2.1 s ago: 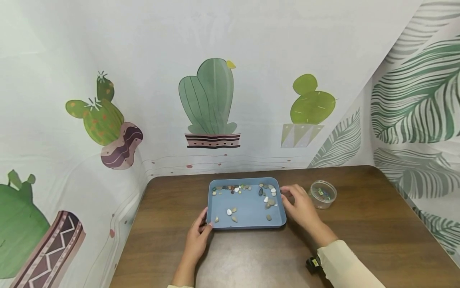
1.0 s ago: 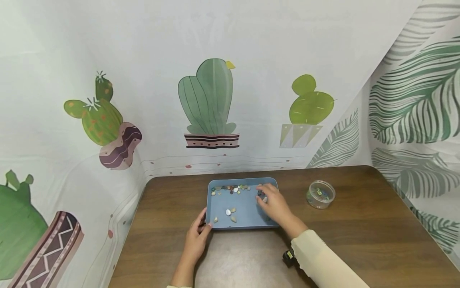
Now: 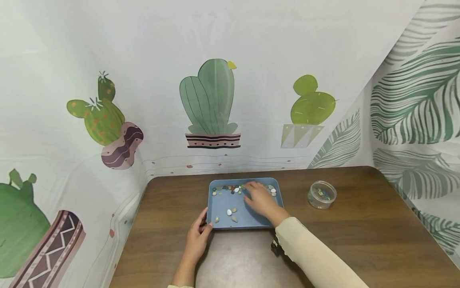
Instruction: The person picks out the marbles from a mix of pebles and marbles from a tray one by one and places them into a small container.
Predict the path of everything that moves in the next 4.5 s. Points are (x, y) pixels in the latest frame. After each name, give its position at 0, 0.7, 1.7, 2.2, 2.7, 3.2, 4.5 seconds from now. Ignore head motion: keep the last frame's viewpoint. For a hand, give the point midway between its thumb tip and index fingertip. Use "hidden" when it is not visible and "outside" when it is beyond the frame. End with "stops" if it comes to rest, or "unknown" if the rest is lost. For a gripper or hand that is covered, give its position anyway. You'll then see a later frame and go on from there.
green glass marble: (243, 187) hidden (244, 191) (247, 191) (250, 192) (256, 192) (291, 189)
right hand: (245, 192) (243, 191) (245, 194) (247, 193) (251, 193) (257, 195) (293, 190)

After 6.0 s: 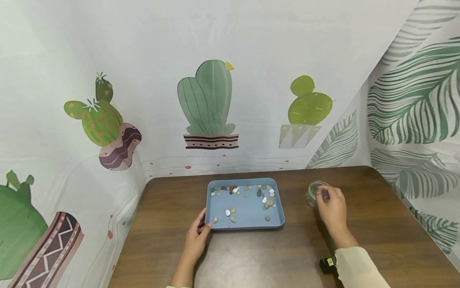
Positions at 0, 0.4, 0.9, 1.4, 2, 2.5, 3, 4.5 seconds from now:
right hand: (322, 192) (322, 193) (322, 193) (321, 193) (310, 192) (291, 193) (270, 194) (234, 195)

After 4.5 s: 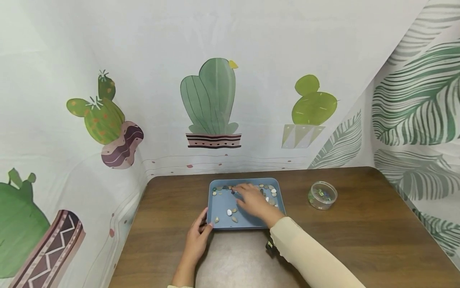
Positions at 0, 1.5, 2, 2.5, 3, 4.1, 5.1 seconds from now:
dark glass marble: (230, 188) hidden (227, 194) (228, 194) (231, 196) (245, 196) (283, 192)
right hand: (236, 195) (228, 192) (229, 197) (229, 197) (231, 196) (246, 197) (283, 194)

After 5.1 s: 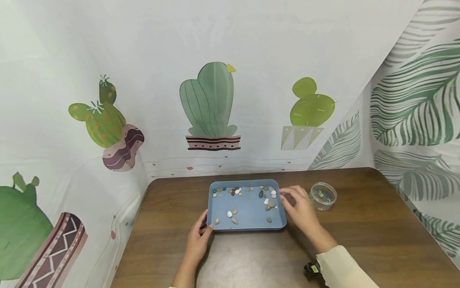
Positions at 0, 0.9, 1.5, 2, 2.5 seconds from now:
dark glass marble: (282, 193) (315, 192) (322, 192) (323, 193) hidden
right hand: (283, 195) (319, 195) (326, 194) stops

